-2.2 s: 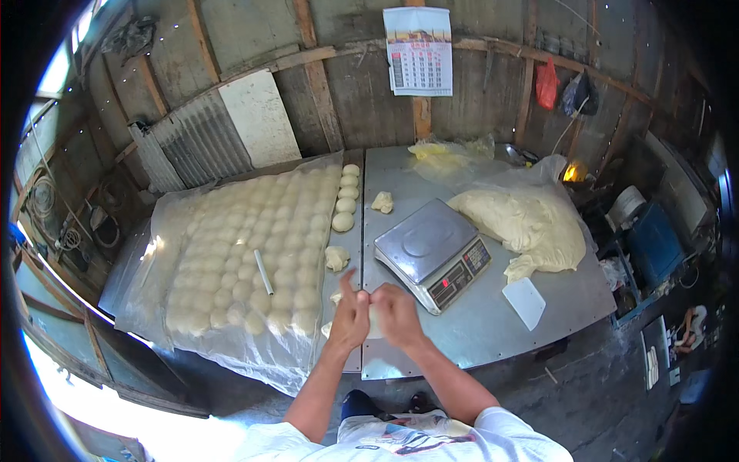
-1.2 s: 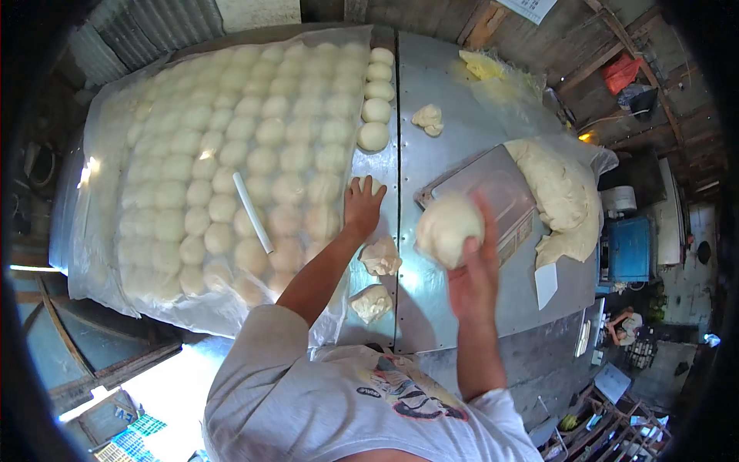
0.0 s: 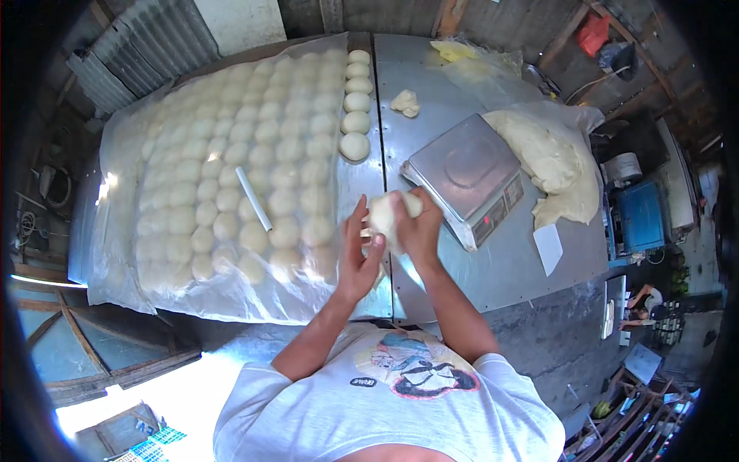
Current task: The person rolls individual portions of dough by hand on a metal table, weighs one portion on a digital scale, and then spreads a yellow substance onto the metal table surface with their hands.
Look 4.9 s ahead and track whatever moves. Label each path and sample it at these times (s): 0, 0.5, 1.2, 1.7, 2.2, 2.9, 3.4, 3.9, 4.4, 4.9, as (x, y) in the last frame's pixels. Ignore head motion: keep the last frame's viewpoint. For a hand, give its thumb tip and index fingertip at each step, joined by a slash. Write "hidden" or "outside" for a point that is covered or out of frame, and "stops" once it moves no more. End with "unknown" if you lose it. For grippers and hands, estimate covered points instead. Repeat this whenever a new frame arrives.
dough portion: (389, 216) (466, 270) (450, 287) (487, 290) (483, 271) (455, 293) (376, 254) (357, 135) (355, 174) (354, 175)
dough portion: (370, 228) (370, 228) (370, 228) (370, 228) (370, 228) (370, 228) (370, 228) (370, 228) (370, 228) (395, 226)
left hand: (382, 237)/(361, 203) (368, 277)/(380, 275) (392, 294)/(398, 295) (402, 274)/(404, 265) (420, 261)/(425, 250) (438, 257)/(407, 216) (367, 230)/(383, 224) (268, 233)/(283, 230) (304, 223)/(309, 221) (384, 243)/(370, 236)
right hand: (392, 197)/(397, 204) (448, 265)/(456, 266) (421, 282)/(426, 288) (468, 274)/(471, 282) (474, 258)/(480, 254) (490, 249)/(458, 261) (413, 231)/(386, 234) (346, 159)/(364, 125) (363, 193)/(365, 171) (396, 214)/(395, 206)

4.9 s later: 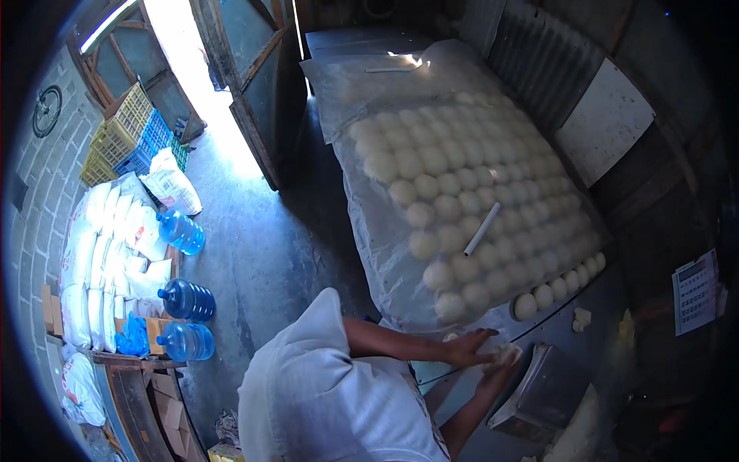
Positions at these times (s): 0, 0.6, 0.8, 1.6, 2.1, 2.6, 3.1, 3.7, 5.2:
dough portion: (505, 356) (494, 419) (447, 393) (509, 400) (477, 389) (443, 412) (489, 420) (438, 422) (504, 313)
dough portion: (451, 338) (451, 338) (451, 338) (451, 338) (451, 338) (451, 338) (451, 338) (451, 338) (464, 376)
left hand: (493, 354)/(491, 340) (449, 353)/(455, 355) (455, 380)/(450, 380) (510, 398)/(508, 394) (482, 369)/(480, 365) (440, 402)/(452, 392) (496, 426)/(508, 410) (472, 417)/(477, 412) (480, 376)/(477, 378)
right hand: (514, 352)/(513, 348) (494, 410)/(495, 414) (457, 393)/(450, 392) (518, 395)/(515, 395) (498, 405)/(483, 396) (465, 420)/(455, 396) (553, 432)/(557, 389) (505, 432)/(500, 374) (488, 372)/(489, 371)

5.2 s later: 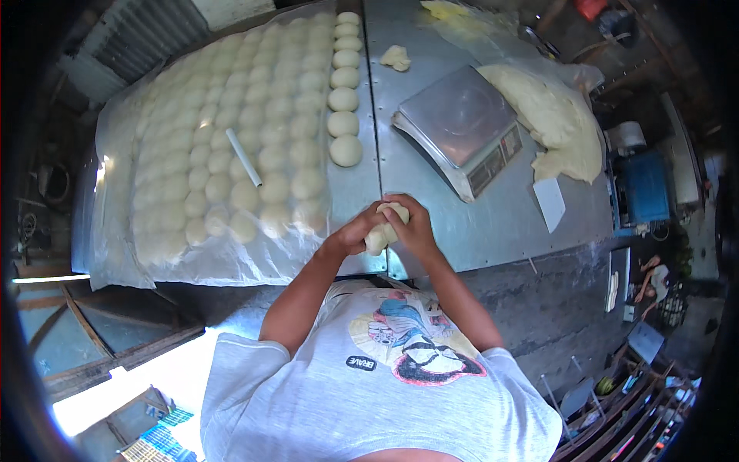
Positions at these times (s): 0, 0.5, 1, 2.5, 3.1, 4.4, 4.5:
dough portion: (386, 228) (398, 249) (474, 234) (471, 184) (456, 222) (348, 181) (348, 181)
left hand: (392, 211)/(401, 207) (397, 238)/(398, 249) (394, 226)/(403, 229) (452, 192)/(437, 185) (449, 240)/(453, 223) (298, 185)/(300, 176) (315, 184)/(315, 175)
right hand: (389, 202)/(393, 196) (402, 233)/(406, 244) (459, 229)/(466, 234) (463, 198)/(464, 186) (486, 183)/(446, 171) (366, 225)/(361, 207) (369, 223)/(366, 208)

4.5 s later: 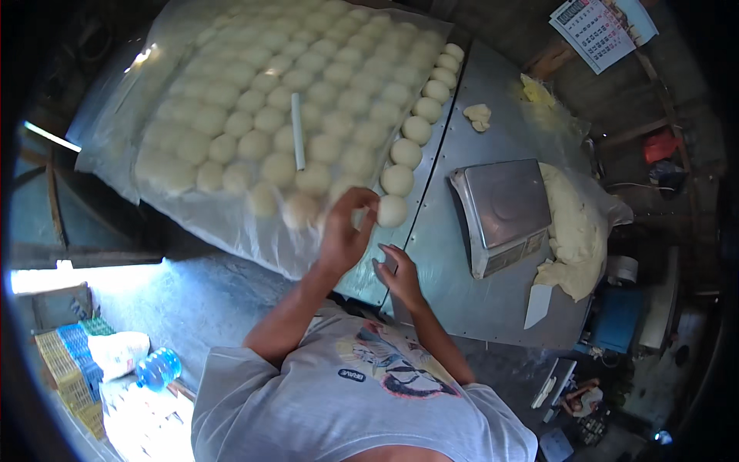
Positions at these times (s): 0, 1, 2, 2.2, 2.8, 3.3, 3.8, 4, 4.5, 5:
dough portion: (477, 117) (395, 154) (457, 253) (467, 283) (469, 297) (499, 282) (458, 315) (457, 337) (427, 342) (392, 248)
left hand: (378, 214)/(380, 203) (398, 158)/(394, 147) (458, 268)/(456, 251) (404, 259)/(410, 256) (396, 263)/(399, 255) (450, 269)/(454, 259) (454, 311)/(461, 292) (469, 319)/(456, 267) (431, 325)/(442, 317) (347, 276)/(334, 264)
right hand: (387, 257)/(390, 242) (409, 166)/(415, 139) (471, 273)/(480, 261) (453, 286)/(458, 287) (451, 286)/(458, 290) (496, 281)/(500, 282) (504, 279)/(476, 252) (498, 326)/(478, 308) (468, 326)/(445, 308) (390, 276)/(398, 258)

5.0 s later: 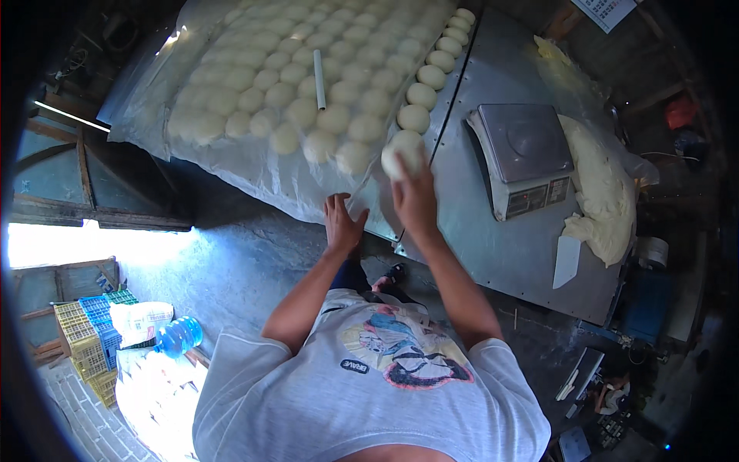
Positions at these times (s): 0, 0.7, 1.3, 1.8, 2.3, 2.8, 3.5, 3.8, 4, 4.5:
dough portion: (400, 161) (392, 177) stops
short white pipe: (319, 80) (319, 80) (319, 80) (318, 78) (309, 111) (350, 128) (371, 131) (406, 144) (425, 163) (474, 186)
left hand: (362, 210)/(350, 197) (346, 207)/(341, 203) (284, 201)/(281, 197) (218, 147)/(207, 136) (202, 147)/(189, 138) (191, 140)/(181, 128) (247, 144)/(240, 122) (271, 153)/(267, 129) (285, 161)/(283, 136) (342, 180)/(345, 157)
right hand: (401, 196)/(407, 174) (387, 137)/(382, 140) (389, 159)/(403, 147) (322, 106)/(332, 91) (310, 143)/(317, 142) (345, 161)/(346, 168) (363, 164)/(364, 171) (392, 177)/(391, 185) (410, 191)/(408, 203) (454, 211)/(450, 219)

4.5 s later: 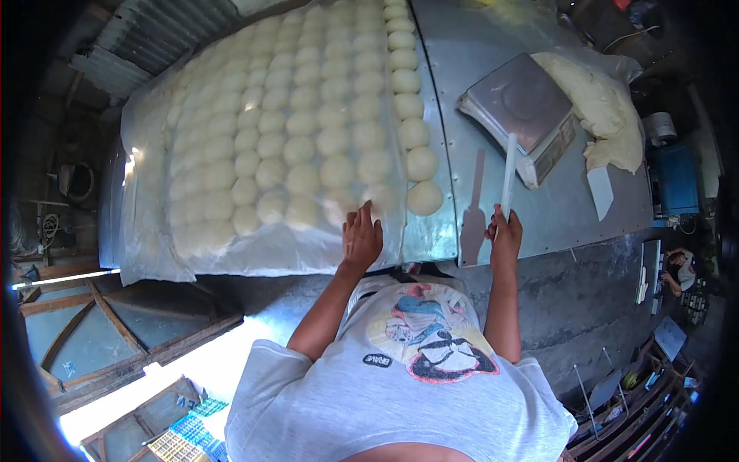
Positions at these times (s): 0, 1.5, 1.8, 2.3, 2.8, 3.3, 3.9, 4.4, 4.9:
short white pipe: (508, 178) hidden outside outside outside outside outside outside outside
translucent plastic sheet: (283, 144) (277, 139) (271, 144) (276, 136) (299, 125) (312, 121) (326, 102) (318, 82) (322, 89)
left hand: (378, 224)/(370, 201) (375, 243)/(367, 239) (371, 278)/(370, 275) (408, 282)/(405, 275) (426, 295)/(428, 294) (450, 278)/(448, 274) (446, 270)/(439, 271) (445, 283)/(438, 289) (451, 250)/(444, 253)
right hand: (497, 206)/(496, 215) (375, 34)/(374, 37) outside outside outside (419, 5)/(422, 7) (419, 14)/(424, 21) (408, 4)/(411, 1) (409, 3)/outside

